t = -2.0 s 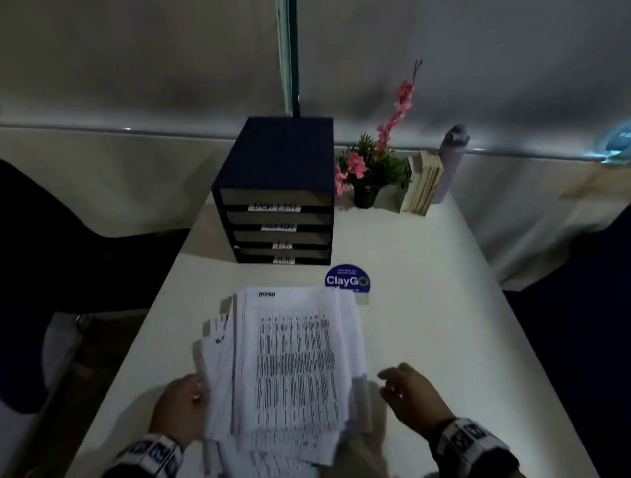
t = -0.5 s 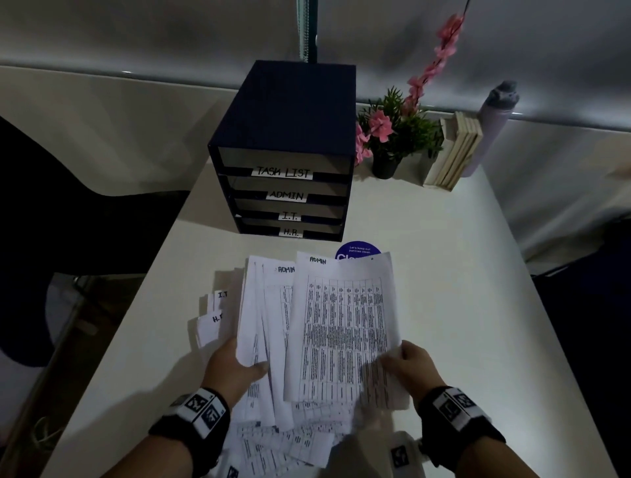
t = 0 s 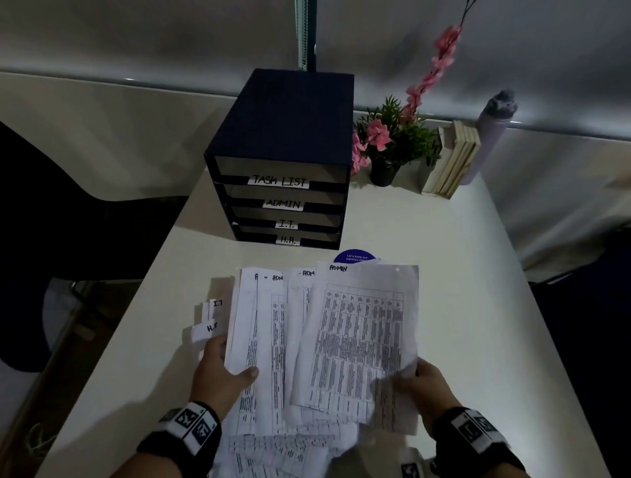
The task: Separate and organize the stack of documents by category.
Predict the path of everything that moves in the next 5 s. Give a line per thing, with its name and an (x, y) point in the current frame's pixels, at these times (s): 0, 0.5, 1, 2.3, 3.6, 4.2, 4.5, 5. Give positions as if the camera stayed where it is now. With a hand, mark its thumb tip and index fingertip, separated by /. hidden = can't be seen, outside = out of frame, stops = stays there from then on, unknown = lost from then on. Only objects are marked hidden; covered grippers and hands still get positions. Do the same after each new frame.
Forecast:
ADMIN table sheets: (357, 345) (332, 355) (335, 278) (471, 317) (477, 268) stops
ADMIN table sheets: hidden hidden (316, 377) (316, 377) (323, 363) (338, 361) (345, 371) (327, 359)
mixed stack of documents: (271, 379) (278, 379) (278, 379) (278, 379) (278, 379) (259, 375) (257, 372) (270, 374)
left hand: (256, 370)/(235, 339) (283, 360)/(279, 334) (264, 296)/(266, 295) (309, 389)/(293, 326) (261, 384)/(253, 356) (254, 375)/(245, 351) (255, 383)/(237, 349) (267, 363)/(261, 344)
right hand: (391, 382)/(388, 370) (378, 373)/(382, 370) (375, 323)/(384, 296) (454, 371)/(435, 334) (356, 361)/(368, 363) (375, 369)/(377, 371) (379, 378)/(379, 374) (370, 373)/(379, 343)

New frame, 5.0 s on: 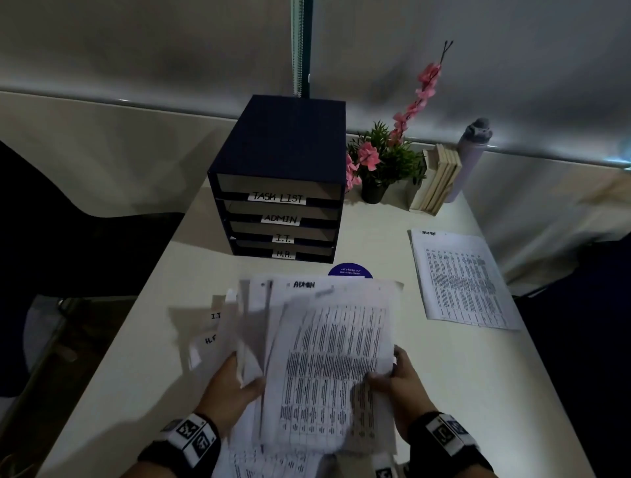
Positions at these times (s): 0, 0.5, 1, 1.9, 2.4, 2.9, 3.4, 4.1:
ADMIN table sheets: (327, 365) (313, 288) (324, 263) (479, 273) (468, 278) stops
TASK LIST sheets: hidden (300, 382) (300, 382) (300, 382) (300, 382) (306, 373) (326, 373) (325, 384)
left hand: (267, 372)/(260, 354) (274, 313)/(253, 291) (283, 302)/(282, 286) (293, 385)/(278, 332) (259, 366)/(243, 335) (255, 385)/(242, 366) (258, 363)/(257, 365) (254, 363)/(243, 342)
right hand: (367, 380)/(374, 352) (359, 330)/(371, 305) (384, 320)/(392, 305) (484, 306)/(481, 318) (441, 331)/(436, 331) (339, 361)/(348, 358) (366, 378)/(363, 373) (371, 375)/(367, 364)

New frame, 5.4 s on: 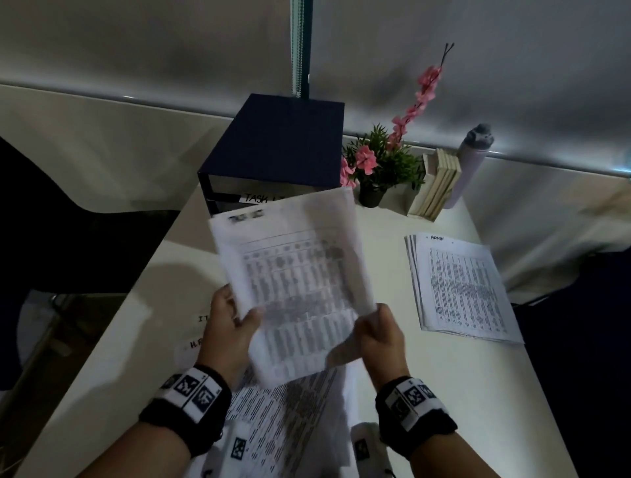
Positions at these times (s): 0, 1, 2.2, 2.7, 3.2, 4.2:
TASK LIST sheets: (294, 288) (379, 264) (373, 267) stops
H.R. table sheets: (278, 419) (278, 419) (231, 396) (270, 396) (272, 404) (238, 448)
left hand: (258, 307)/(244, 284) (268, 394)/(263, 336) (190, 372)/(187, 366) (219, 370)/(215, 359) (207, 383)/(210, 364) (169, 415)/(176, 392)
right hand: (358, 330)/(363, 325) (393, 301)/(392, 276) (298, 346)/(321, 308) (330, 361)/(347, 372) (331, 359)/(339, 333) (288, 381)/(283, 368)

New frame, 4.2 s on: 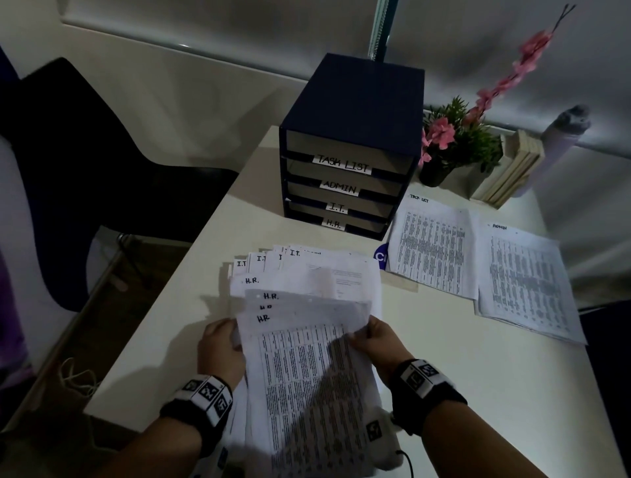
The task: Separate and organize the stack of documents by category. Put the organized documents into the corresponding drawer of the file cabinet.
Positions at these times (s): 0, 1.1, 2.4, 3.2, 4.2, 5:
H.R. table sheets: (311, 384) (332, 374) (338, 376) (335, 296) (472, 387) (541, 401)
mixed stack of documents: (276, 330) (268, 343) (267, 344) (300, 342) stops
left hand: (234, 349)/(239, 332) (271, 328)/(269, 313) (256, 311)/(259, 317) (284, 281)/(268, 259) (328, 359)/(311, 303) (323, 362)/(310, 303)
right hand: (344, 338)/(342, 325) (371, 326)/(374, 308) (386, 336)/(398, 306) (389, 303)/(407, 273) (507, 384)/(531, 363) (498, 385)/(496, 353)

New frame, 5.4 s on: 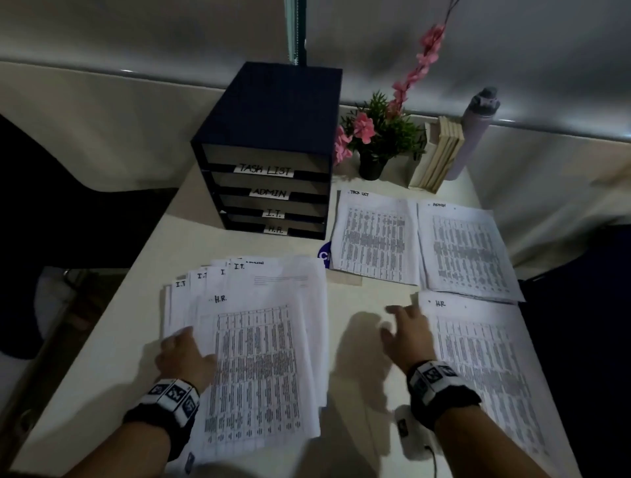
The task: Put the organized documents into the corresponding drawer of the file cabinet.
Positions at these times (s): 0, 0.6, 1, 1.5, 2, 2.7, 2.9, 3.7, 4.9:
H.R. table sheets: (254, 370) (284, 350) (334, 340) (471, 369) (486, 378) (486, 371) stops
I.T. text sheets: (276, 276) (276, 276) (276, 276) (276, 276) (276, 276) (276, 276) (264, 342) (272, 339) (277, 357)
mixed stack of documents: (242, 353) (242, 353) (242, 353) (242, 353) (242, 353) (242, 353) (231, 348) (160, 356) (160, 356)
left hand: (215, 353)/(188, 328) (199, 367)/(197, 334) (247, 357)/(222, 319) (238, 361)/(225, 317) (238, 360)/(225, 316) (196, 352)/(161, 332) (177, 358)/(156, 328) (205, 356)/(172, 317) (209, 346)/(220, 328)
right hand: (382, 331)/(384, 314) (330, 333)/(330, 342) (386, 336)/(379, 337) (520, 367)/(527, 375) (463, 352)/(486, 327) (326, 328)/(339, 312) (304, 334)/(313, 318) (308, 332)/(314, 332) (317, 342)/(316, 334)

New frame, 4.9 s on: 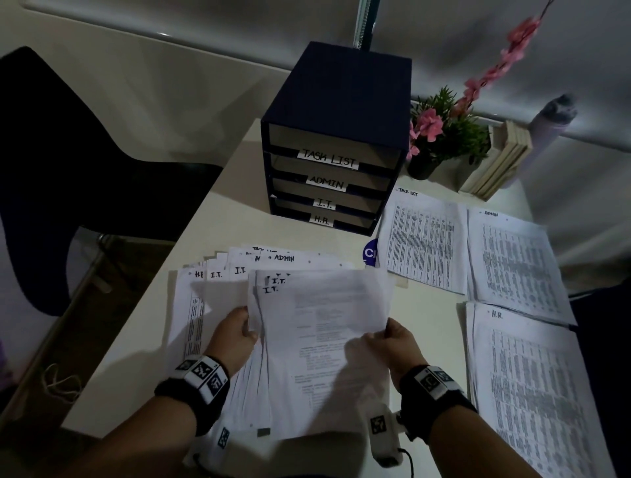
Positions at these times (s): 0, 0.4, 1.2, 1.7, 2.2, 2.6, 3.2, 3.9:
I.T. text sheets: (320, 350) (326, 346) (306, 349) (302, 255) (298, 268) (400, 324) (407, 354) (426, 337)
I.T. lined sheets: hidden hidden hidden (295, 357) (295, 357) (295, 357) (295, 357) (298, 336)
left hand: (257, 331)/(269, 315) (240, 347)/(209, 305) (258, 322)/(245, 303) (232, 244)/(234, 232) (252, 277)/(244, 253) (290, 321)/(270, 282) (267, 346)/(243, 304) (232, 347)/(215, 315)
right hand: (364, 341)/(363, 333) (374, 338)/(373, 343) (360, 340)/(355, 342) (352, 273)/(362, 241) (333, 296)/(345, 261) (456, 323)/(465, 298) (454, 362)/(475, 331) (343, 328)/(349, 323)

